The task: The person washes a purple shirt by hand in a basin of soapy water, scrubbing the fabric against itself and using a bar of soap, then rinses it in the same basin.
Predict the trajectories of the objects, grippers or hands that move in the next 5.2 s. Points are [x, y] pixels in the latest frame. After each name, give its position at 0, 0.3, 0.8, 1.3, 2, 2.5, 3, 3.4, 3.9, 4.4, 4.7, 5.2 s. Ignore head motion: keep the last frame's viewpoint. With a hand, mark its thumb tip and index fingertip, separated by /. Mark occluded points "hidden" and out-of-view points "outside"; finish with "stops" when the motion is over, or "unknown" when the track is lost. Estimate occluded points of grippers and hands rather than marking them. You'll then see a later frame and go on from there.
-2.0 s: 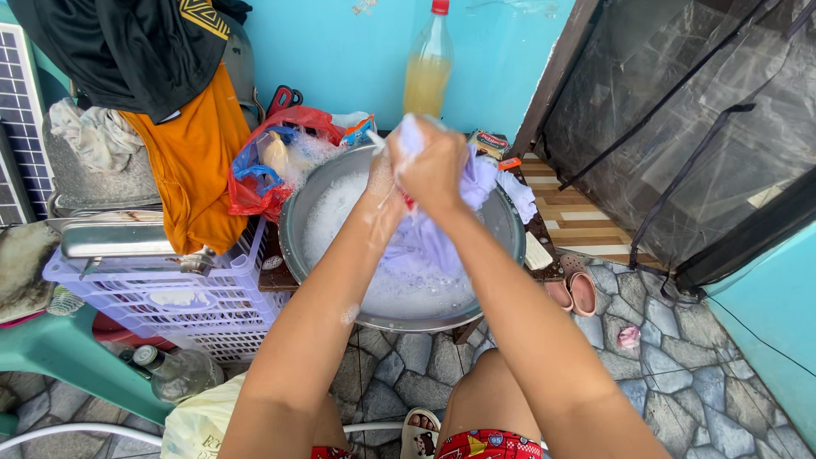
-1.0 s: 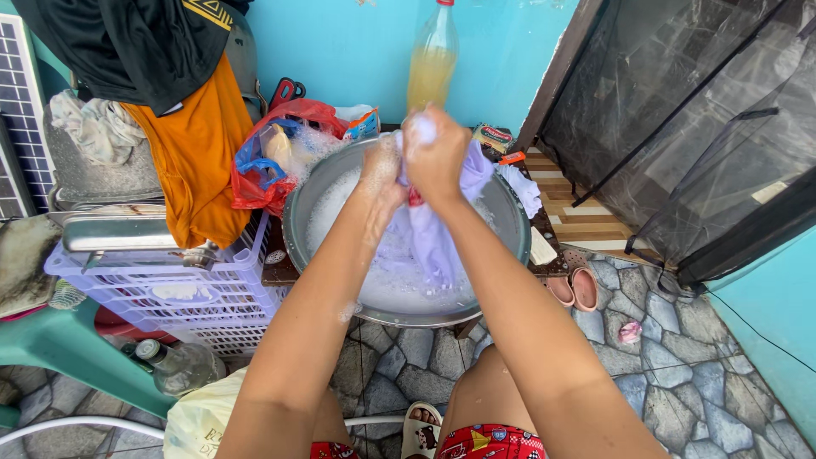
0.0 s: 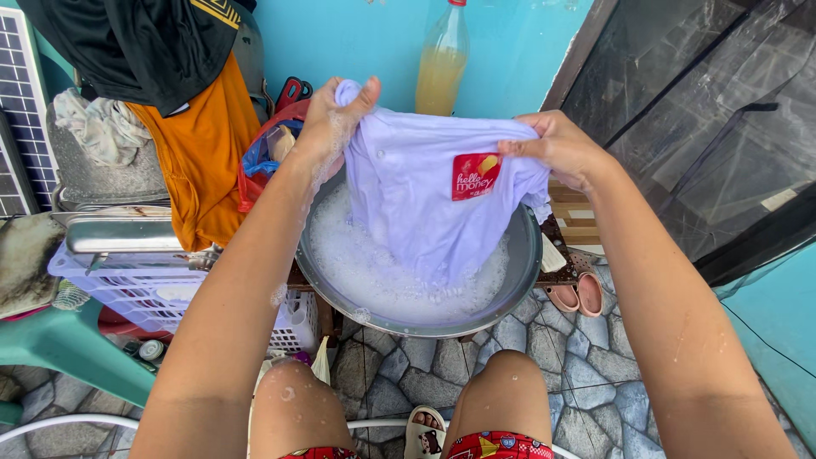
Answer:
light purple shirt with red logo: [433, 185] [438, 177] [422, 225] [422, 207] [438, 153] [437, 205] [434, 201] [440, 181] [433, 180] [427, 211] [417, 201] [443, 210]
left hand: [371, 81]/[368, 96] [416, 155]/[409, 133] [408, 142]/[423, 150] [448, 106]/[425, 125] [376, 76]/[383, 89] [414, 131]/[420, 136] [415, 100]/[419, 127] [386, 176]/[380, 147] [362, 129]/[397, 138] [394, 157]/[419, 156] [338, 154]/[348, 144] [372, 174]/[361, 125]
right hand: [494, 151]/[489, 142] [499, 94]/[500, 97] [404, 137]/[411, 143] [424, 171]/[425, 150] [564, 40]/[541, 35] [435, 77]/[435, 112] [464, 106]/[478, 106] [494, 97]/[495, 100] [353, 161]/[379, 164] [439, 121]/[445, 138] [529, 117]/[529, 146] [540, 154]/[533, 157]

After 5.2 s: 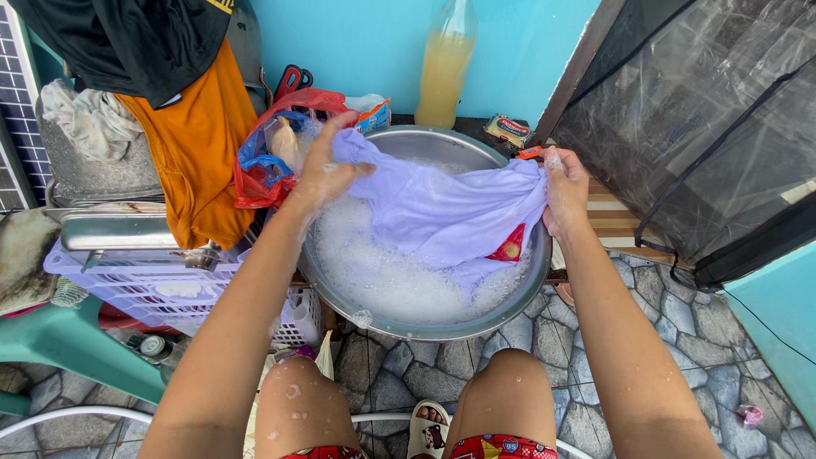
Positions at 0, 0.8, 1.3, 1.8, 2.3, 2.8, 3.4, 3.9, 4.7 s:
light purple shirt with red logo: [446, 210] [433, 236] [455, 174] [476, 134] [419, 207] [422, 213] [455, 166] [426, 217] [460, 132]
left hand: [372, 173]/[361, 122] [400, 247]/[400, 204] [414, 233]/[382, 227] [388, 126]/[418, 132] [386, 96]/[422, 104] [428, 118]/[431, 133] [407, 190]/[390, 171] [414, 111]/[430, 113] [371, 113]/[399, 115]
right hand: [548, 152]/[541, 155] [469, 235]/[440, 202] [482, 86]/[472, 82] outside [401, 110]/[419, 96] [467, 152]/[471, 117] [513, 47]/[502, 37] [416, 93]/[426, 114] outside

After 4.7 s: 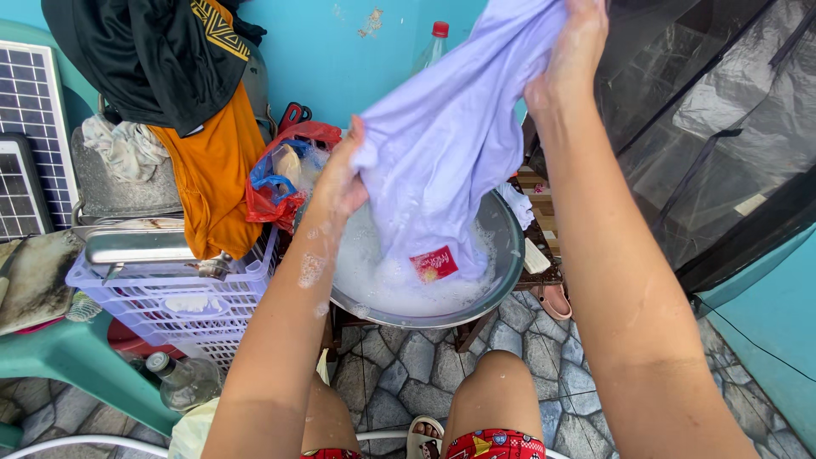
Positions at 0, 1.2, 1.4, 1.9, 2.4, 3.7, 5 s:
light purple shirt with red logo: [440, 147] [449, 130] [433, 166] [422, 218] [416, 236] [409, 244] [420, 236]
left hand: [363, 133]/[387, 136] [394, 165]/[401, 173] [375, 99]/[406, 98] [390, 159]/[388, 161] [413, 188]/[411, 174] [419, 198]/[416, 176] [420, 160]/[423, 149]

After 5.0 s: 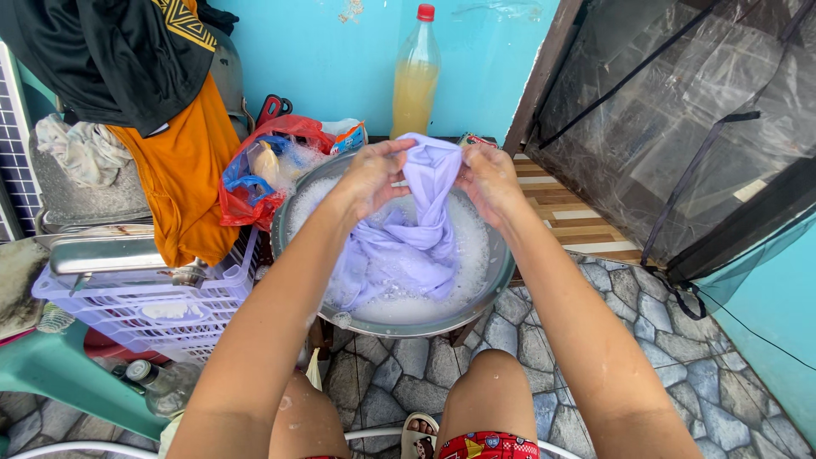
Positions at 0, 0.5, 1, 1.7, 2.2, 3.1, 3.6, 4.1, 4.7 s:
light purple shirt with red logo: [408, 232] [409, 172] [442, 140] [378, 183] [447, 221] [422, 215] [413, 206] [438, 142] [371, 199]
left hand: [406, 154]/[410, 141] [303, 82]/[317, 76] [424, 128]/[384, 42] [423, 37]/[425, 52] [441, 219]/[430, 172] [458, 257]/[452, 199] [399, 173]/[354, 137] [355, 201]/[359, 199] [371, 163]/[389, 127]
right hand: [463, 149]/[452, 151] [550, 81]/[528, 92] outside [415, 108]/[410, 101] [407, 183]/[400, 179] [406, 201]/[396, 197] [421, 88]/[408, 90] unknown

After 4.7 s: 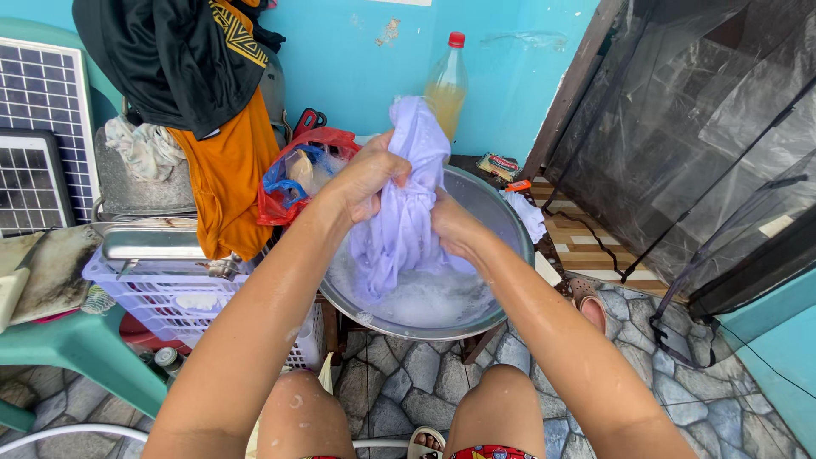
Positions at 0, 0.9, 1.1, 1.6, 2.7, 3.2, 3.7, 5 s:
light purple shirt with red logo: [402, 210] [455, 225] [457, 224] [461, 235] [423, 232] [454, 185] [422, 248] [438, 214]
left hand: [406, 177]/[425, 145] [402, 210]/[396, 175] [432, 206]/[436, 177] [459, 245]/[465, 208] [363, 178]/[351, 182] [453, 223]/[429, 202] [384, 226]/[386, 199] [434, 157]/[439, 146]
right hand: [408, 197]/[401, 180] [474, 149]/[454, 148] [461, 159]/[441, 158] [478, 149]/[457, 147] [483, 165]/[473, 166] [501, 51]/[499, 29] [448, 260]/[446, 255] [482, 139]/[472, 135]

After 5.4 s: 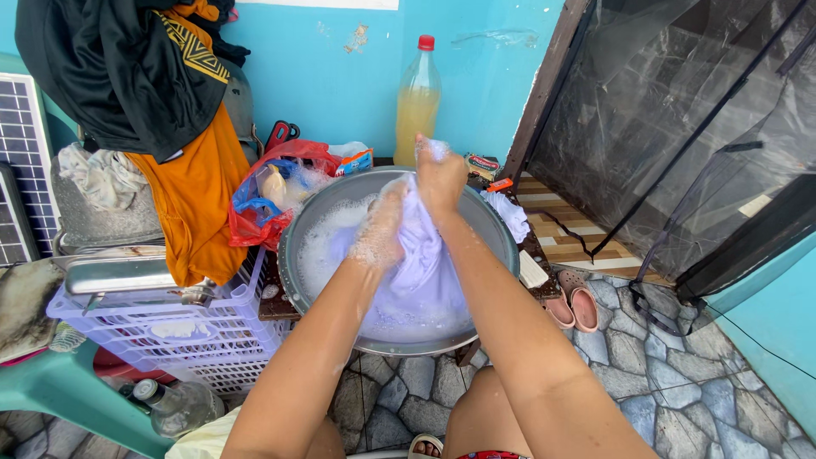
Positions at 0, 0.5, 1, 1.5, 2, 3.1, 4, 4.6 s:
light purple shirt with red logo: [414, 249] [410, 210] [441, 139] [401, 208] [398, 260] [395, 265] [367, 201] [394, 231]
left hand: [398, 182]/[416, 182] [370, 154]/[345, 106] [422, 113]/[400, 55] [393, 67]/[407, 77] [396, 202]/[404, 162] [368, 175]/[385, 180] [313, 117]/[342, 115] [361, 145]/[374, 158]
right hand: [421, 140]/[429, 156] [451, 183]/[448, 169] outside [397, 54]/[392, 74] [414, 205]/[419, 178] [364, 170]/[375, 177] [417, 217]/[411, 200] [384, 118]/[397, 130]

